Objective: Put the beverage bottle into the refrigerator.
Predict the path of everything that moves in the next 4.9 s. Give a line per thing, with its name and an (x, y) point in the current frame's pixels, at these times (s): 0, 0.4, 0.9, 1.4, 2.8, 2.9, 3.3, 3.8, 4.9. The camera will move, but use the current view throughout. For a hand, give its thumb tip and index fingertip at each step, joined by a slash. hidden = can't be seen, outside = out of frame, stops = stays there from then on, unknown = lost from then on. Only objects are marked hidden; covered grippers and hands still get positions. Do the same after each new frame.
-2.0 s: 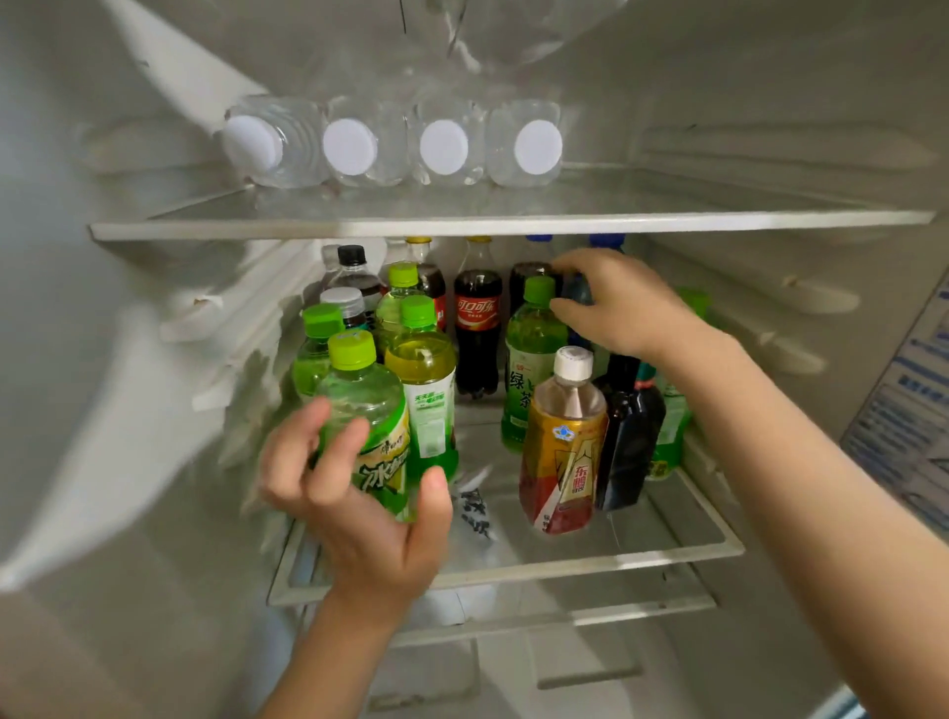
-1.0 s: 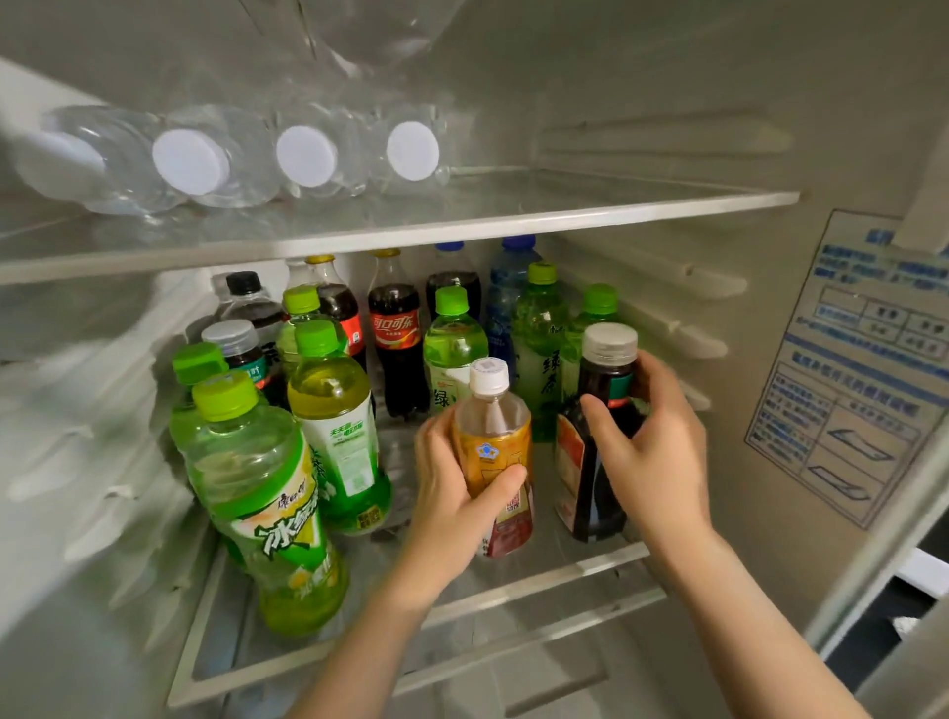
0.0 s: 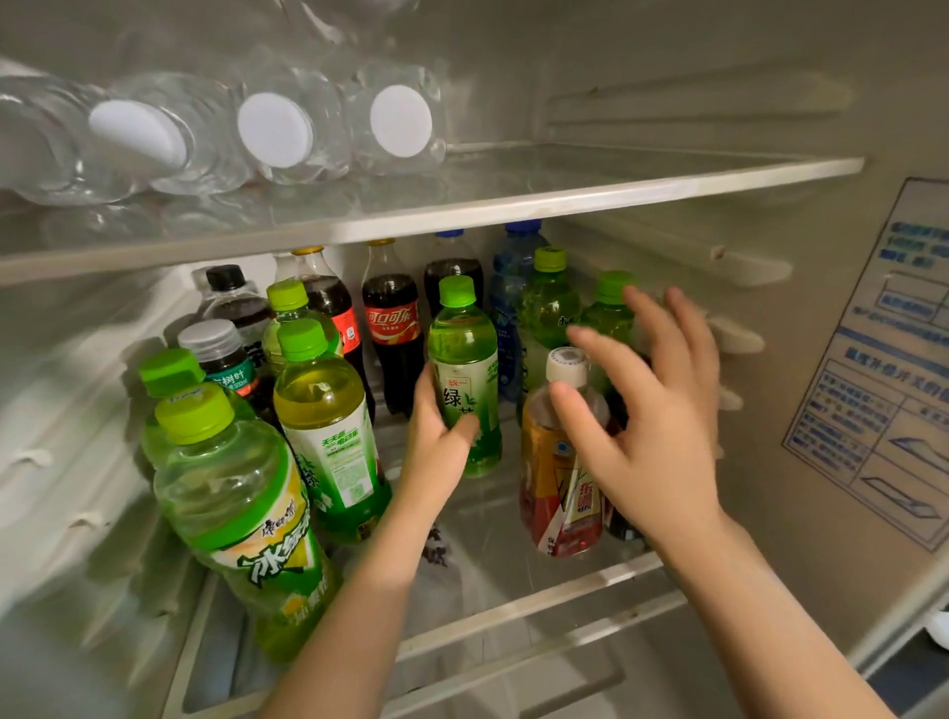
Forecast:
green tea bottle with green cap: (464, 377) (473, 358) stops
yellowish green tea bottle with green cap: (329, 433) (329, 433) (329, 433) (329, 433) (328, 429) (347, 426) (392, 397) (396, 368) (397, 379)
left hand: (474, 414)/(438, 352) (491, 403)/(445, 353) (488, 395)/(453, 350) (489, 403)/(455, 356) (389, 475)/(278, 450) (380, 480)/(278, 445) (421, 442)/(359, 414) (423, 411)/(367, 389) (400, 461)/(412, 427)
right hand: (561, 377)/(575, 328) (575, 381)/(583, 349) (574, 381)/(582, 348) (575, 382)/(580, 348) (579, 377)/(578, 351) (577, 381)/(577, 350) stops

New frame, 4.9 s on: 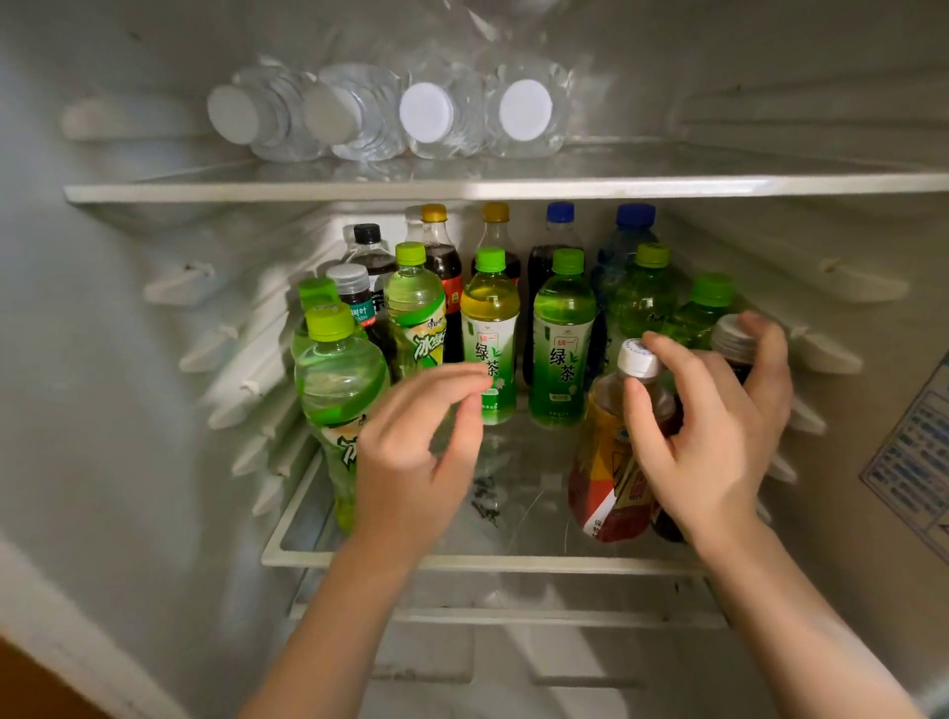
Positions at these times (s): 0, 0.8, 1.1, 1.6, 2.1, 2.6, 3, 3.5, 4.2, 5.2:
iced green tea bottle with lime cap: (344, 412) (345, 423) (348, 424) (341, 421) (343, 424) (307, 433) (302, 429) (298, 431) (318, 416) (282, 435)
iced green tea bottle with lime cap: (417, 323) (417, 323) (416, 340) (428, 354) (538, 376) (559, 370) (566, 353) stops
green tea bottle with green cap: (314, 338) (314, 338) (314, 338) (314, 338) (314, 338) (314, 338) (314, 338) (311, 377) (391, 375) (285, 406)
small dark tea bottle with silver cap: (360, 319) (360, 319) (360, 319) (360, 319) (360, 319) (360, 319) (360, 319) (360, 319) (360, 319) (368, 402)
left hand: (470, 389)/(485, 367) (378, 422)/(299, 377) (378, 424)/(294, 380) (369, 425)/(288, 384) (371, 427)/(290, 387) (336, 438)/(240, 409) (329, 441)/(243, 414) (320, 444)/(240, 407) (344, 433)/(261, 383) (305, 455)/(236, 407)
right hand: (645, 370)/(653, 339) (456, 316)/(466, 272) (392, 260)/(424, 222) (407, 281)/(422, 248) (509, 285)/(528, 268) (526, 277)/(553, 251) (324, 284)/(340, 255) (344, 308)/(357, 274) (424, 294)/(433, 273) (347, 341)/(346, 288)

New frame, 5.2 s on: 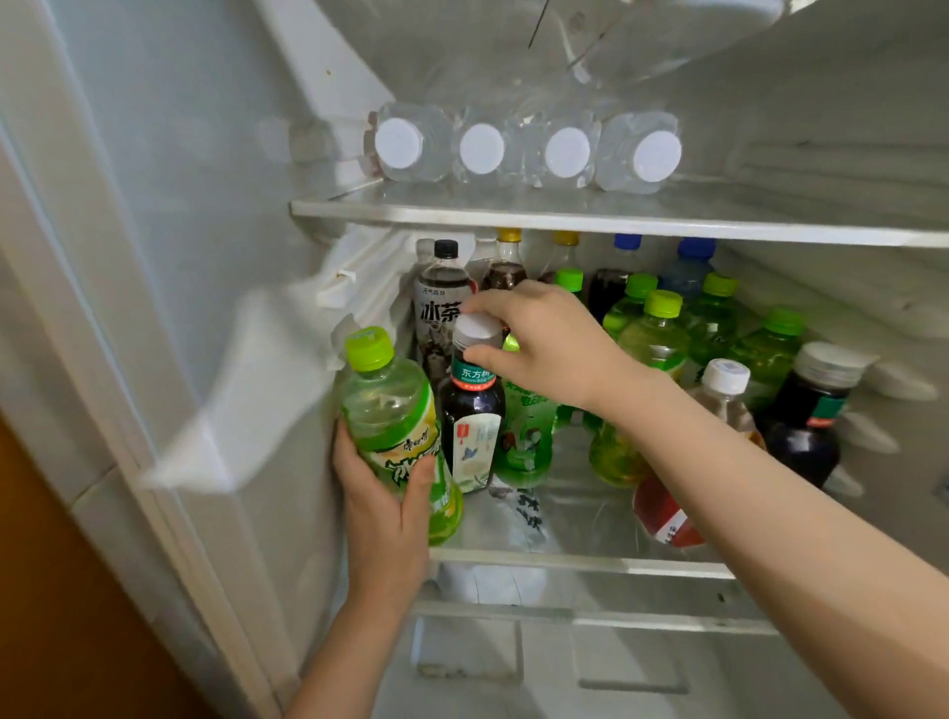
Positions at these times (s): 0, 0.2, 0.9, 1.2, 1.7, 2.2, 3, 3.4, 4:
iced green tea bottle with lime cap: (397, 434) (397, 436) (450, 428) (469, 434) stops
green tea bottle with green cap: (526, 408) (526, 408) (526, 408) (526, 408) (564, 393) (521, 377) (498, 369) (509, 346) (506, 342)
small dark tea bottle with silver cap: (472, 408) (508, 421) (613, 443) (612, 441) stops
left hand: (424, 454)/(350, 406) (425, 454)/(351, 405) (474, 449)/(418, 378) (458, 399)/(397, 338) (552, 308)/(593, 298) (535, 288)/(499, 288) (485, 307)/(471, 291) (514, 297)/(512, 271) (521, 319)/(508, 273)
right hand: (465, 351)/(460, 301) (517, 369)/(510, 316) (622, 365)/(623, 319) (619, 361)/(618, 319) (621, 354)/(622, 314) (624, 360)/(625, 316) (618, 358)/(623, 315) stops

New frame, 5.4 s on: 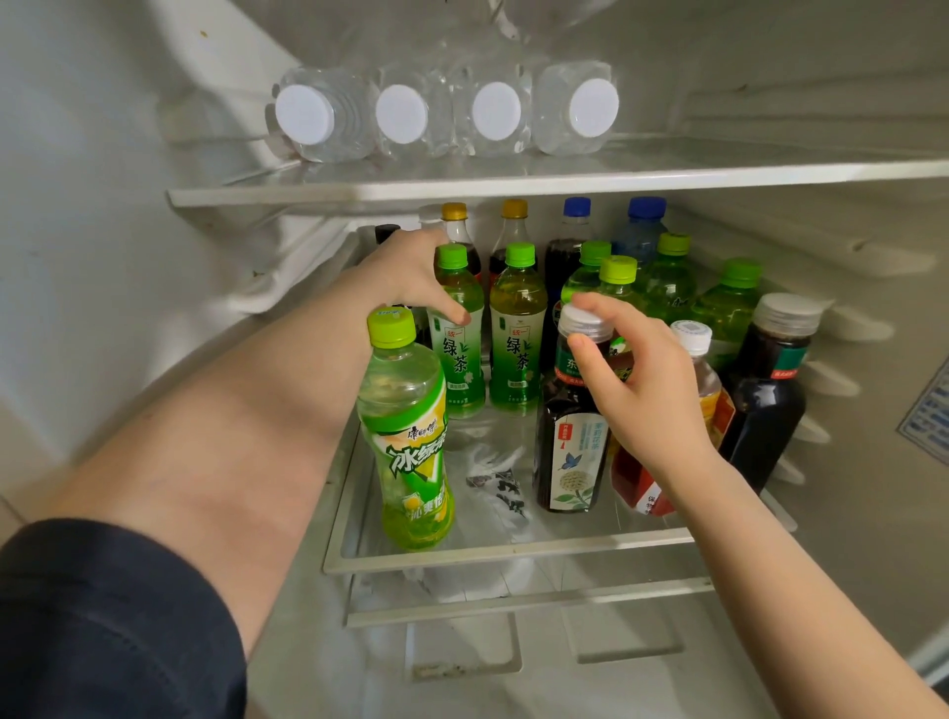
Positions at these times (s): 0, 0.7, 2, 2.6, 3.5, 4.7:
yellowish green tea bottle with green cap: (517, 328) (531, 330) (529, 327) (536, 321) (527, 328) (527, 328)
green tea bottle with green cap: (727, 314) (727, 314) (727, 314) (727, 314) (731, 306) (947, 275)
left hand: (474, 323)/(462, 267) (542, 282)/(538, 203) (518, 325)/(534, 269) (553, 257)/(553, 218) (708, 349)/(653, 285) (739, 519)/(768, 441)
right hand: (575, 335)/(573, 292) (587, 367)/(609, 302) (699, 385)/(695, 353) (764, 285)/(750, 261) (725, 242)/(731, 201) outside

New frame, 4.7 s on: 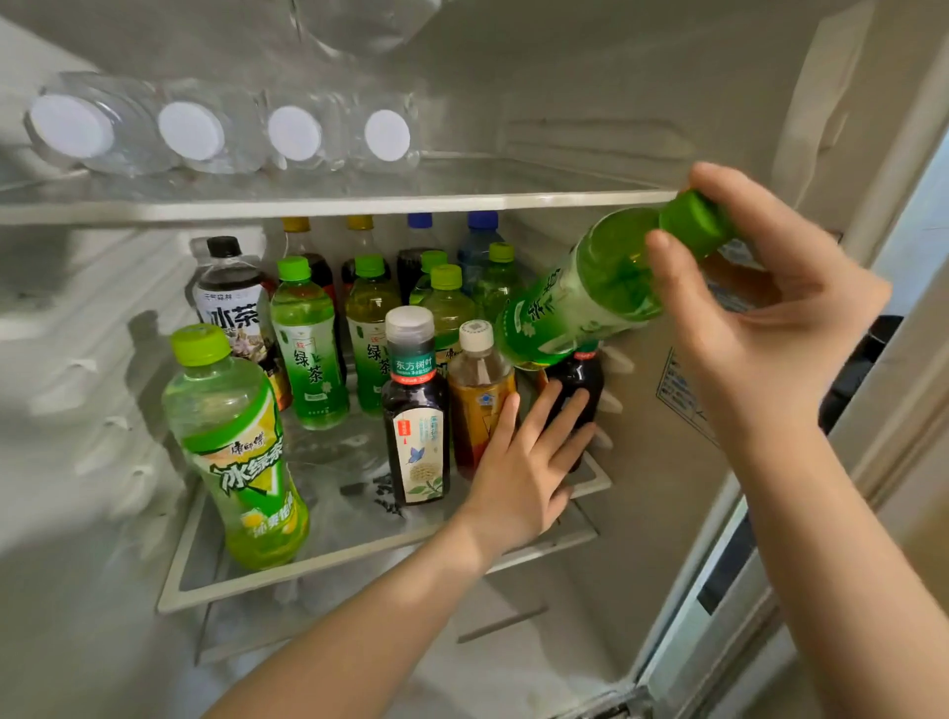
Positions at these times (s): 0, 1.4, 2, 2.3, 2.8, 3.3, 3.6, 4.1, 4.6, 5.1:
iced green tea bottle with lime cap: (237, 449) (183, 471) (185, 489) (280, 472) (434, 455) (422, 447) (410, 442) (408, 444) (424, 453) (432, 446)
green tea bottle with green cap: (605, 279) (306, 426) (285, 414) (248, 382) (288, 404) (232, 364) (225, 354) (218, 352) stops
left hand: (564, 485)/(578, 416) (248, 455)/(141, 420) (260, 477)/(156, 424) (355, 482)/(271, 403) (329, 435)/(249, 378) (284, 406)/(214, 384) (277, 389)/(212, 374) (272, 383)/(206, 375) (255, 384)/(218, 369) (314, 258)/(295, 244)
right hand: (672, 231)/(720, 168) (261, 357)/(240, 318) (266, 302)/(240, 278) (269, 382)/(274, 366) (441, 344)/(446, 340) (433, 348)/(432, 333) (430, 339)/(424, 331) (432, 345)/(425, 337) (440, 356)/(432, 348) (438, 349)/(433, 343)

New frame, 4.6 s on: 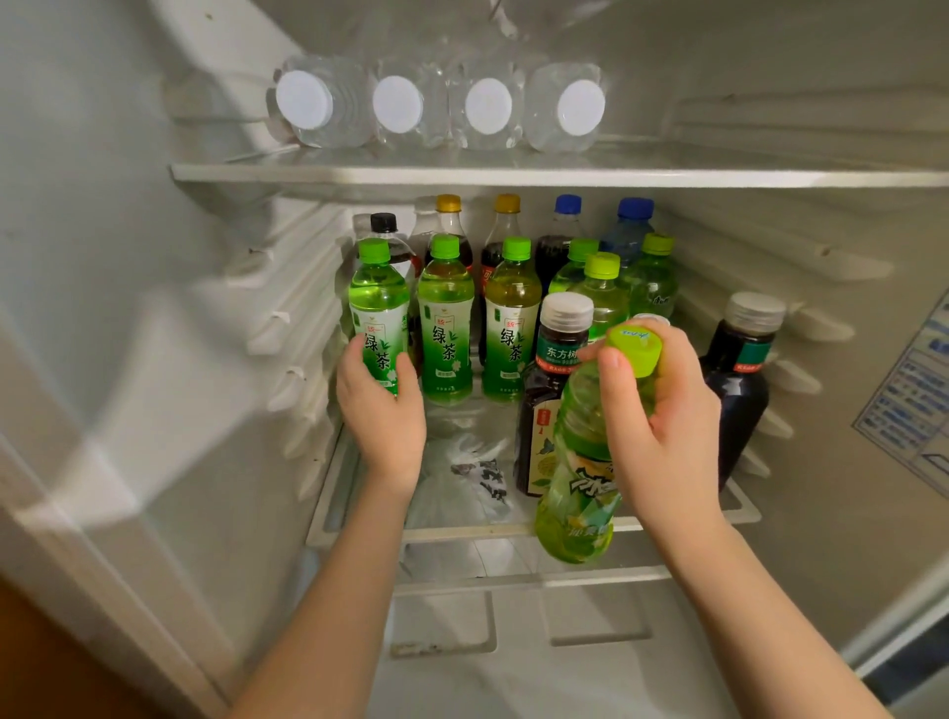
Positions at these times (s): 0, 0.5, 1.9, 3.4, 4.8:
iced green tea bottle with lime cap: (596, 448) (601, 444) (599, 445) (599, 431) (686, 425)
green tea bottle with green cap: (445, 319) (447, 325) (446, 325) (468, 305) (468, 305)
small dark tea bottle with silver cap: (552, 397) (552, 397) (552, 397) (552, 397) (451, 366)
left hand: (400, 354)/(370, 336) (463, 238)/(446, 224) (461, 244)/(450, 229) (618, 488)/(562, 414) (486, 403)/(426, 354)
right hand: (616, 346)/(596, 338) (613, 339)/(597, 332) (612, 343)/(587, 340) (619, 333)/(598, 313) (714, 404)/(706, 335)

